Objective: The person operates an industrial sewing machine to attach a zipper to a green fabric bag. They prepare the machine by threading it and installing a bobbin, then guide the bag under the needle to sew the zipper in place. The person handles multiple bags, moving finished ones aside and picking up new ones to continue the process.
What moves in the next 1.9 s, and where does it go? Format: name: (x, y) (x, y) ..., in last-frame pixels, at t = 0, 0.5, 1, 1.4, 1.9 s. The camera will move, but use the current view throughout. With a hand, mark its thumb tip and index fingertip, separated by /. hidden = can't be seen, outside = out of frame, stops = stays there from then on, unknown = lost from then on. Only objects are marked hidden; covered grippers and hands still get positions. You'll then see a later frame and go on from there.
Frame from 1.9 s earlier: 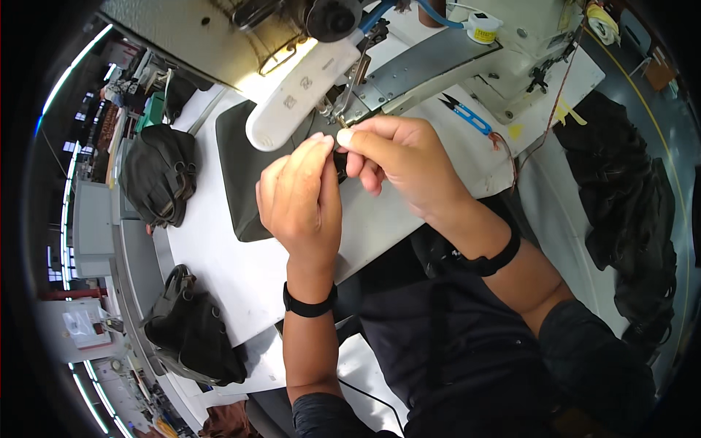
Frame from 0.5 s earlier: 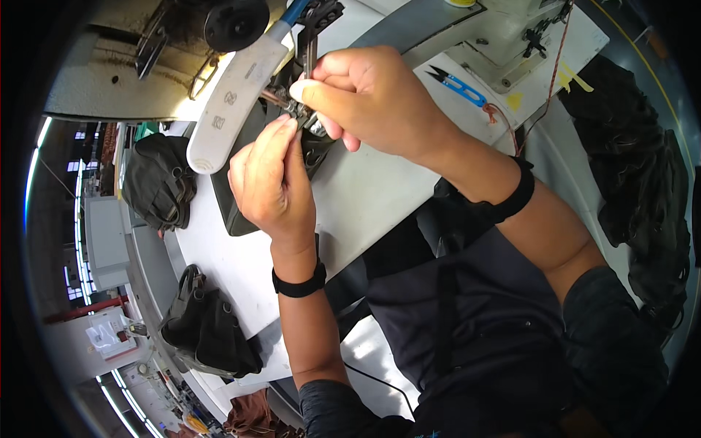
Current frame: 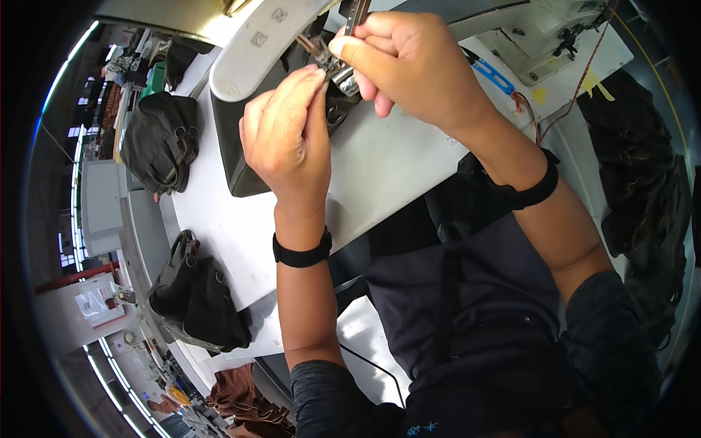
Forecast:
olive green fabric bag: (235, 137) (235, 137) (280, 118) (336, 185) (340, 198)
left hand: (321, 87)/(320, 75) (319, 84)/(320, 73) (272, 156)/(255, 142) (306, 154)/(287, 147) (316, 88)/(323, 89)
right hand: (342, 48)/(352, 72) (337, 42)/(357, 68) (337, 47)/(341, 62) (342, 47)/(343, 60) (346, 48)/(357, 72)

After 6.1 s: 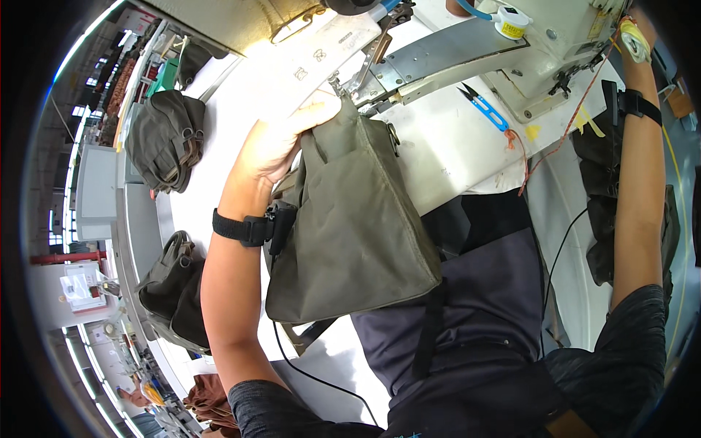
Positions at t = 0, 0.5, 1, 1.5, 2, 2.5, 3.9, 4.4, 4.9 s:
olive green fabric bag: (350, 214) (348, 223) (338, 223) (353, 231) (365, 225) (369, 213) (380, 201) (381, 198) (303, 162)
left hand: (326, 109)/(334, 98) (310, 112)/(318, 106) (291, 107)/(306, 107) (319, 131)/(324, 124) (342, 130)/(343, 126) (347, 114)/(343, 117) (346, 110)/(329, 108) (332, 111)/(324, 97) (262, 132)/(259, 99)

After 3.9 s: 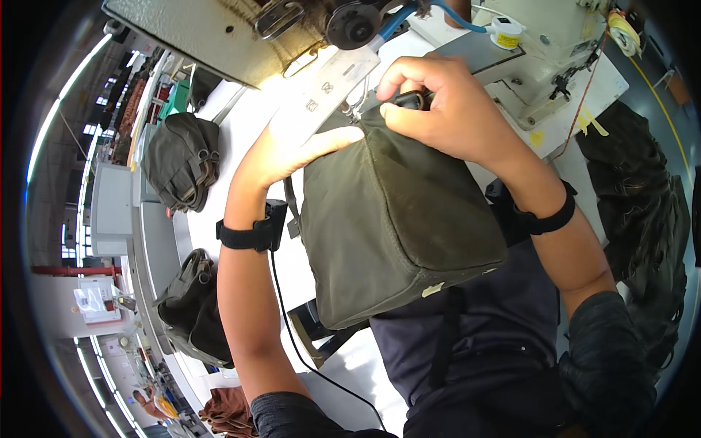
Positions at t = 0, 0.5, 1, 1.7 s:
olive green fabric bag: (392, 217) (393, 214) (318, 182) (298, 182)
left hand: (356, 131)/(340, 129) (343, 133)/(335, 119) (278, 155)/(273, 123) (356, 194)/(356, 135)
right hand: (391, 114)/(396, 102) (388, 112)/(394, 101) (379, 167)/(376, 161) (376, 118)/(378, 159)

